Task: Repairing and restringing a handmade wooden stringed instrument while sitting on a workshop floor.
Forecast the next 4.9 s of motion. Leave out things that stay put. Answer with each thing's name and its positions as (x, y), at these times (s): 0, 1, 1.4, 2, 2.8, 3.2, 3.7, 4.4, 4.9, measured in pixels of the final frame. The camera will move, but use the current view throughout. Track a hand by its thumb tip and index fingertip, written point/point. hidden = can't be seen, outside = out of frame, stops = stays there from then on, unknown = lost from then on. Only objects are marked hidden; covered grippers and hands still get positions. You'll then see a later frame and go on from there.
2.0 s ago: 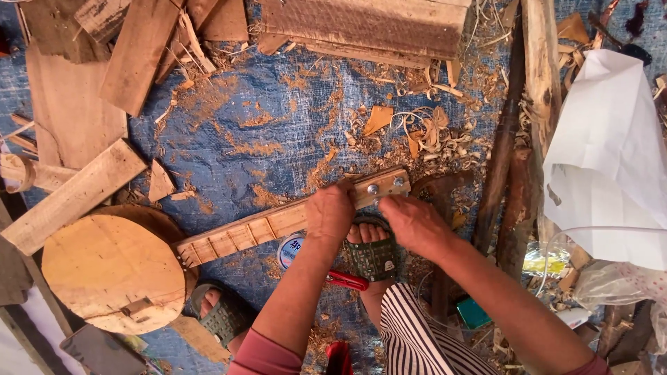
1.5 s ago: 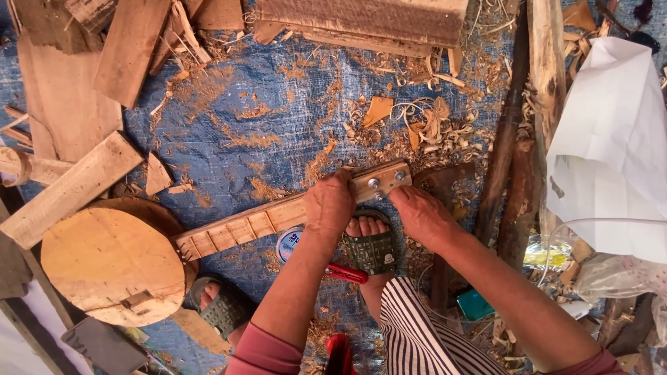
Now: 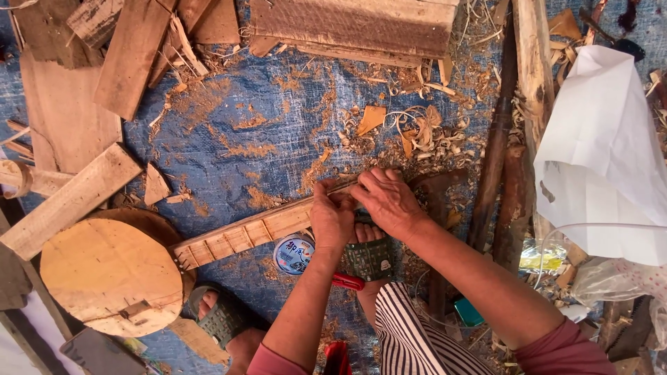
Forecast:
thin clear nylon string: (344, 191) (349, 187) (348, 186) (356, 181) (353, 184) (369, 178) (364, 174) (362, 177) (355, 176)
left hand: (349, 200)/(335, 186) (349, 195)/(351, 194) (350, 196)/(351, 194) (351, 194)/(350, 196) (351, 189)/(353, 195) (351, 197)/(353, 200) (350, 195)/(350, 198) (351, 192)/(349, 195) (350, 191)/(349, 192)
right hand: (360, 191)/(357, 192) (359, 198)/(361, 195) (359, 190)/(363, 194) (371, 173)/(370, 177) (363, 184)/(364, 188) (388, 161)/(379, 165) (376, 149)/(369, 157) (386, 172)/(382, 177) (370, 178)/(366, 171)

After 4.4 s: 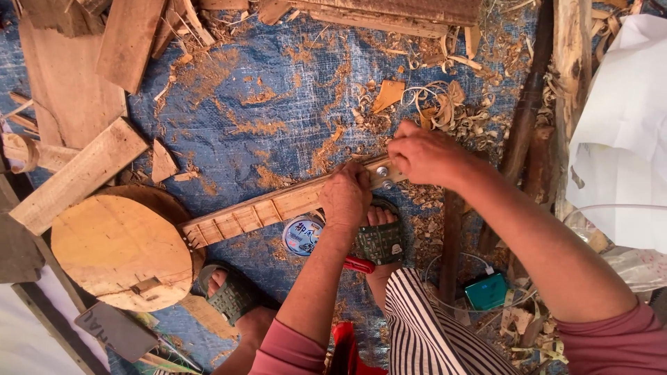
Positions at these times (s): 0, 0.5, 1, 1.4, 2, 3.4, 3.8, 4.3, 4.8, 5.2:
thin clear nylon string: (377, 159) (370, 158) (367, 151) (374, 149) (363, 179) (368, 159) (368, 158) (369, 199) (367, 182) (360, 175)
left hand: (364, 174)/(363, 178) (364, 173)/(363, 175) (359, 176)/(354, 163) (363, 178)/(358, 169) (356, 174)/(366, 176) (363, 164)/(367, 162) (358, 165)/(367, 163) (382, 201)/(388, 184) (367, 190)/(373, 186) (359, 179)/(358, 174)
right hand: (404, 155)/(399, 160) (385, 161)/(382, 153) (395, 146)/(383, 147) (401, 140)/(386, 140) (370, 202)/(371, 205) (375, 171)/(380, 174) (375, 165)/(380, 170) (376, 204)/(379, 211) (373, 171)/(373, 170) (363, 167)/(367, 170)

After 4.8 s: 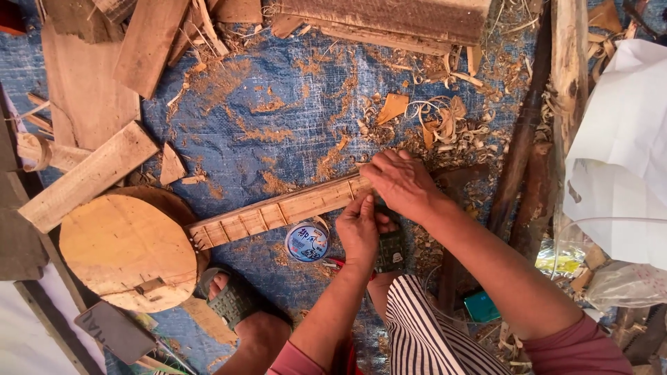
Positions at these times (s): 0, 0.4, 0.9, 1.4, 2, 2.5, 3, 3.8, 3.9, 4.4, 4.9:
thin clear nylon string: (367, 189) (361, 182) (351, 170) (349, 169) (349, 168) (345, 168) (365, 183) (364, 174) (365, 166) (361, 175) (359, 171)
left hand: (368, 196)/(373, 193) (360, 185)/(359, 181) (355, 174)/(349, 179) (343, 176)/(349, 168) (337, 180)/(340, 177) (339, 176)/(337, 180) (346, 181)/(342, 183) (358, 188)/(367, 188) (358, 179)/(363, 178) (361, 185)/(366, 192) (360, 180)/(355, 179)
right hand: (373, 177)/(373, 177) (363, 174)/(368, 177) (365, 171)/(364, 174) (364, 168)/(365, 170) (365, 168)/(363, 168) (360, 166)/(360, 163) (379, 191)/(378, 191) (373, 175)/(367, 171) (379, 160)/(369, 158) (372, 176)/(370, 173) (369, 172)/(370, 178)

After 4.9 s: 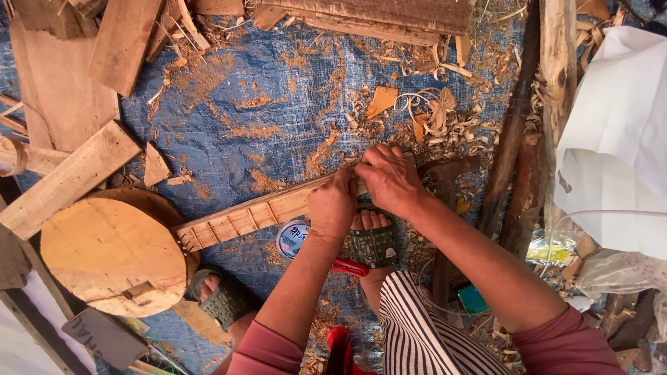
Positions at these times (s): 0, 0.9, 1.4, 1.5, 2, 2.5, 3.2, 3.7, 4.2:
thin clear nylon string: (352, 170) (351, 169) (360, 165) (372, 156) (374, 154) (370, 151) (370, 150) (392, 139) (411, 206)
left hand: (353, 179)/(348, 177) (350, 180)/(355, 187) (352, 182)/(355, 188) (352, 181)/(354, 185) (353, 175)/(354, 181) (357, 168)/(355, 156) (385, 178)/(366, 153) (393, 203)/(374, 156) (327, 211)/(319, 182)
right hand: (362, 170)/(364, 176) (359, 174)/(366, 173) (381, 158)/(376, 164) (398, 136)/(392, 140) (400, 126)/(394, 127) (395, 147)/(389, 150) (380, 148)/(376, 152) (403, 149)/(391, 134) (417, 217)/(413, 203)

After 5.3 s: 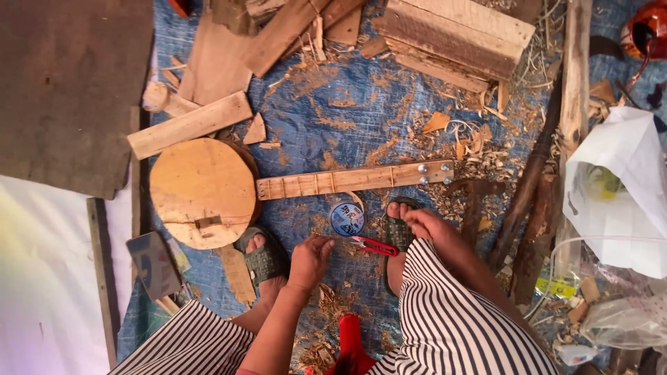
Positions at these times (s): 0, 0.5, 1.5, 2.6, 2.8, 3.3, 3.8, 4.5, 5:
thin clear nylon string: (349, 237) (296, 249) (315, 269) (282, 202) (288, 200) (287, 185) (268, 202) (278, 182) (282, 184)
long curled wood shaving: (354, 197) (354, 197) (429, 144) (319, 55) stops
left hand: (332, 240)/(335, 243) (290, 249)/(290, 254) (308, 270)/(312, 280) (286, 205)/(291, 206) (270, 203)/(277, 206) (243, 208)/(248, 211) (264, 206)/(268, 207) (269, 188)/(271, 186) (274, 191)/(277, 191)
right hand: (414, 229)/(402, 220) (339, 271)/(318, 256) (483, 156)/(470, 151) (288, 211)/(284, 197) (309, 199)/(301, 198) (337, 158)/(329, 158) (283, 198)/(269, 186) (288, 184)/(289, 185) (288, 184)/(289, 185)

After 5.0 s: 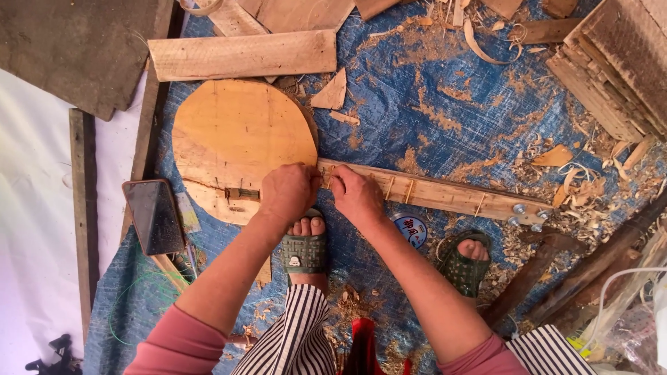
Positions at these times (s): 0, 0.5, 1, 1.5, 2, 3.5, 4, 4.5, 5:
thin clear nylon string: (326, 175) (324, 177) (327, 188) (325, 199) (321, 209) (325, 214) (329, 214) (330, 213) (324, 210)
left hand: (314, 181)/(315, 181) (316, 184)/(316, 183) (315, 191)/(316, 191) (312, 195)/(315, 196) (319, 221)/(321, 204) (324, 221)/(327, 216) (326, 213)/(329, 222) (315, 208)/(324, 211) (320, 202)/(325, 207)
right hand: (334, 179)/(333, 179) (332, 182)/(332, 180) (339, 187)/(336, 184) (336, 197)/(329, 194) (332, 208)/(319, 203) (324, 209)/(328, 213) (331, 210)/(317, 195) (336, 211)/(329, 213) (321, 209)/(321, 212)

